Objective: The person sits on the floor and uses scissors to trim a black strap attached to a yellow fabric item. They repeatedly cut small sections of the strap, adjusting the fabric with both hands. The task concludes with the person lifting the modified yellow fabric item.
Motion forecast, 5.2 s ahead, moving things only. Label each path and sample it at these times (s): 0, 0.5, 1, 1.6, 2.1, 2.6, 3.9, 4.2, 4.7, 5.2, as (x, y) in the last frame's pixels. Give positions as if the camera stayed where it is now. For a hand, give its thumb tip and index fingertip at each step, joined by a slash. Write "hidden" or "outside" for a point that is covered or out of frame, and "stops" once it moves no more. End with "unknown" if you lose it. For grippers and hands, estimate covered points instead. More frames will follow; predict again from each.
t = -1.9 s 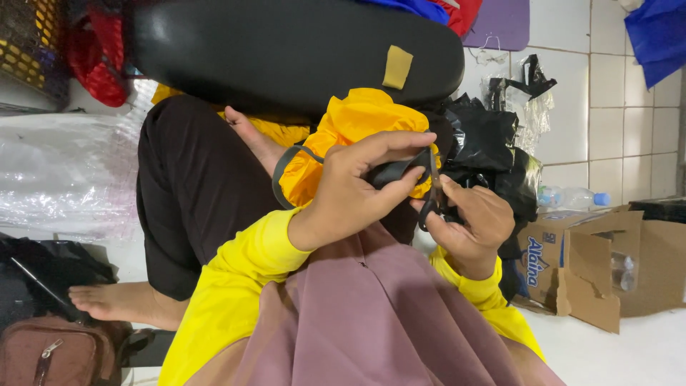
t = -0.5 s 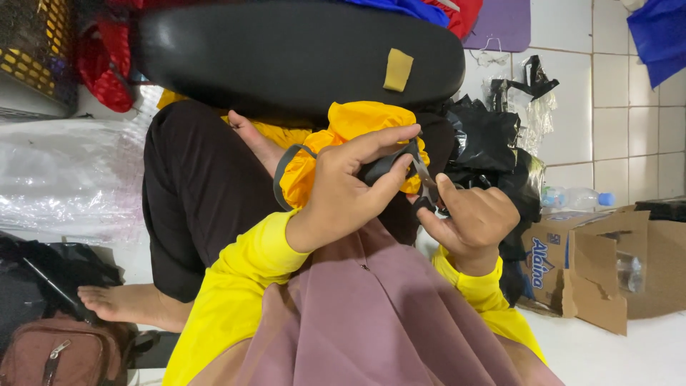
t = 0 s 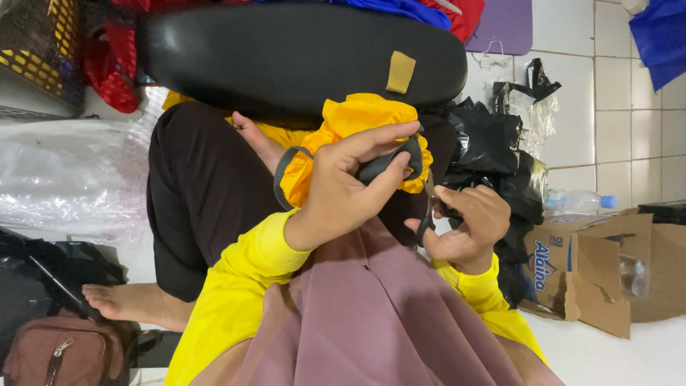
yellow fabric cover with black strap: (360, 125) (361, 129) (366, 130) (357, 119) (379, 132) (382, 128) (371, 121) (373, 128) (361, 124) (374, 136)
black-handled scissors: (431, 204) (424, 197) (421, 193) (437, 204) (429, 198) (438, 198) (428, 206) (427, 207) (416, 210) (428, 211)
left hand: (405, 155)/(417, 125) (406, 160)/(422, 129) (411, 161)/(422, 130) (414, 158)/(415, 125) (416, 164)/(431, 140) (433, 173)/(435, 142) (416, 155)/(416, 101) (416, 158)/(433, 127) (413, 160)/(420, 145) (409, 157)/(426, 138)
right hand: (409, 220)/(438, 189) (413, 205)/(436, 186) (419, 204)/(433, 181) (412, 219)/(439, 187) (413, 209)/(439, 184) (416, 208)/(439, 181) (408, 216)/(433, 191) (409, 217)/(433, 192) (401, 215)/(422, 191) (406, 220)/(438, 193)

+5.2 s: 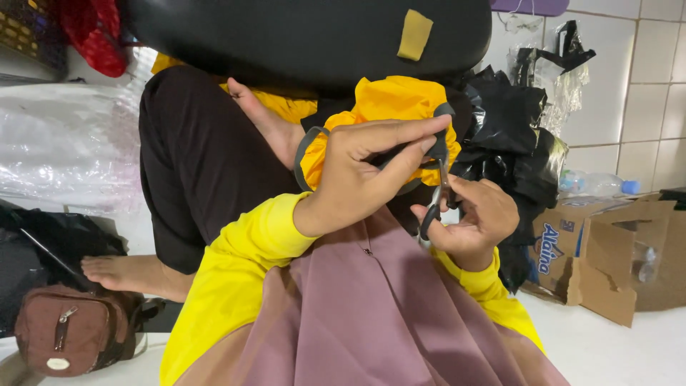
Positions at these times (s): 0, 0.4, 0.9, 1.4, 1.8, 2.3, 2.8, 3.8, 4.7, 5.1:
yellow fabric cover with black strap: (386, 114) (374, 104) (386, 109) (377, 108) (382, 110) (381, 106) (381, 107) (388, 110) (392, 106) (405, 110)
black-handled scissors: (441, 195) (445, 187) (444, 186) (444, 180) (445, 178) (446, 178) (447, 175) (446, 177) (451, 177) (467, 188)
left hand: (425, 140)/(447, 118) (433, 144)/(449, 119) (434, 142)/(448, 114) (435, 145)/(452, 119) (434, 144)/(450, 117) (437, 145)/(450, 116) (441, 149)/(454, 114) (440, 153)/(455, 116) (441, 154)/(458, 119) (447, 156)/(462, 121)
right hand: (415, 204)/(453, 177) (421, 198)/(458, 174) (423, 196)/(458, 172) (420, 190)/(454, 168) (434, 182)/(457, 165) (432, 181)/(457, 165) (447, 185)/(461, 164) (443, 186)/(459, 166) (446, 182)/(462, 166) (439, 193)/(477, 174)

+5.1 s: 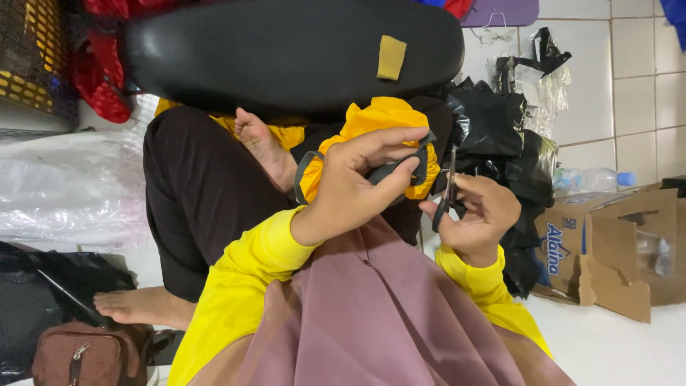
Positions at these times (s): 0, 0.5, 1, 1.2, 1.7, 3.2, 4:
black-handled scissors: (448, 193) (431, 200) (426, 204) (429, 203) (432, 202) stops
left hand: (415, 163)/(423, 130) (411, 158)/(420, 124) (426, 168)/(422, 122) (415, 154)/(416, 111) (408, 155)/(418, 119) (413, 165)/(422, 126) (416, 172)/(429, 133)
right hand: (422, 201)/(455, 179) (415, 207)/(441, 185) (408, 209)/(434, 188) (419, 210)/(435, 186) (423, 208)/(439, 184) (416, 220)/(430, 185) (413, 218)/(423, 184)

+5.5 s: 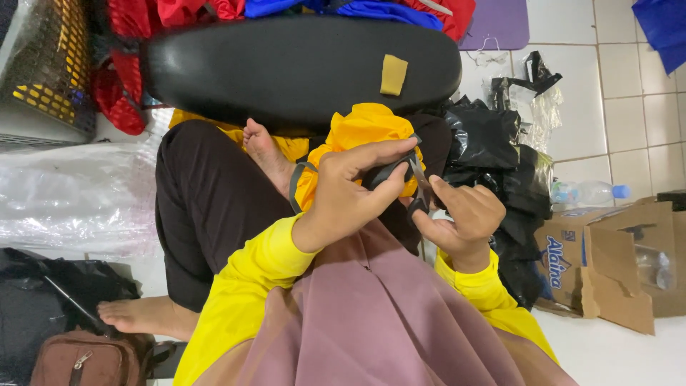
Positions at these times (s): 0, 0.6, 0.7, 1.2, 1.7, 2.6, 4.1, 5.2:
yellow fabric cover with black strap: (362, 134) (366, 130) (366, 129) (361, 128) (361, 129) (328, 113) (320, 89) (323, 42)
black-handled scissors: (422, 191) (444, 198) (436, 205) (416, 195) (412, 192) (445, 182) (391, 186) (391, 186)
left hand: (411, 169)/(416, 136) (406, 162)/(412, 131) (402, 159)/(408, 127) (400, 159)/(405, 126) (398, 157)/(402, 125) (377, 137)/(365, 102) (234, 93)/(199, 85) (233, 58)/(255, 42)
right hand: (420, 202)/(435, 178) (418, 204)/(447, 177) (412, 216)/(440, 184) (415, 197)/(430, 180) (409, 197)/(424, 177) (434, 197)/(454, 198) (461, 39)/(463, 27) (394, 80)/(385, 45)

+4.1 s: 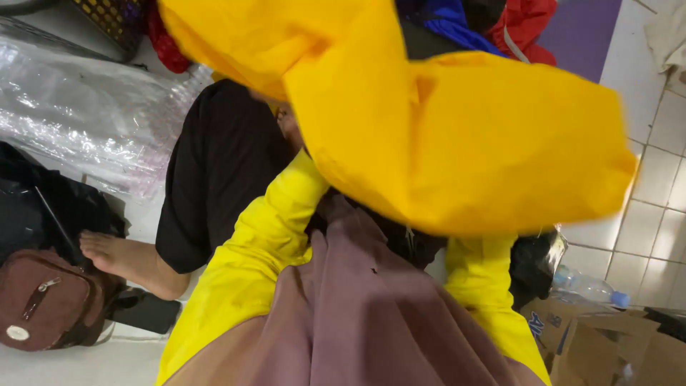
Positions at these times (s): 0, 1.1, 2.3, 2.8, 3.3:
yellow fabric cover with black strap: (402, 118) (404, 55) (345, 53) (328, 73) (359, 77)
left hand: (313, 88)/(280, 66) (312, 39)/(338, 29) (217, 9)/outside (224, 22)/(214, 6) outside
right hand: (566, 127)/(570, 114) (456, 118)/(461, 80) (493, 107)/(460, 83) (494, 103)/(455, 77) (509, 110)/(467, 74)

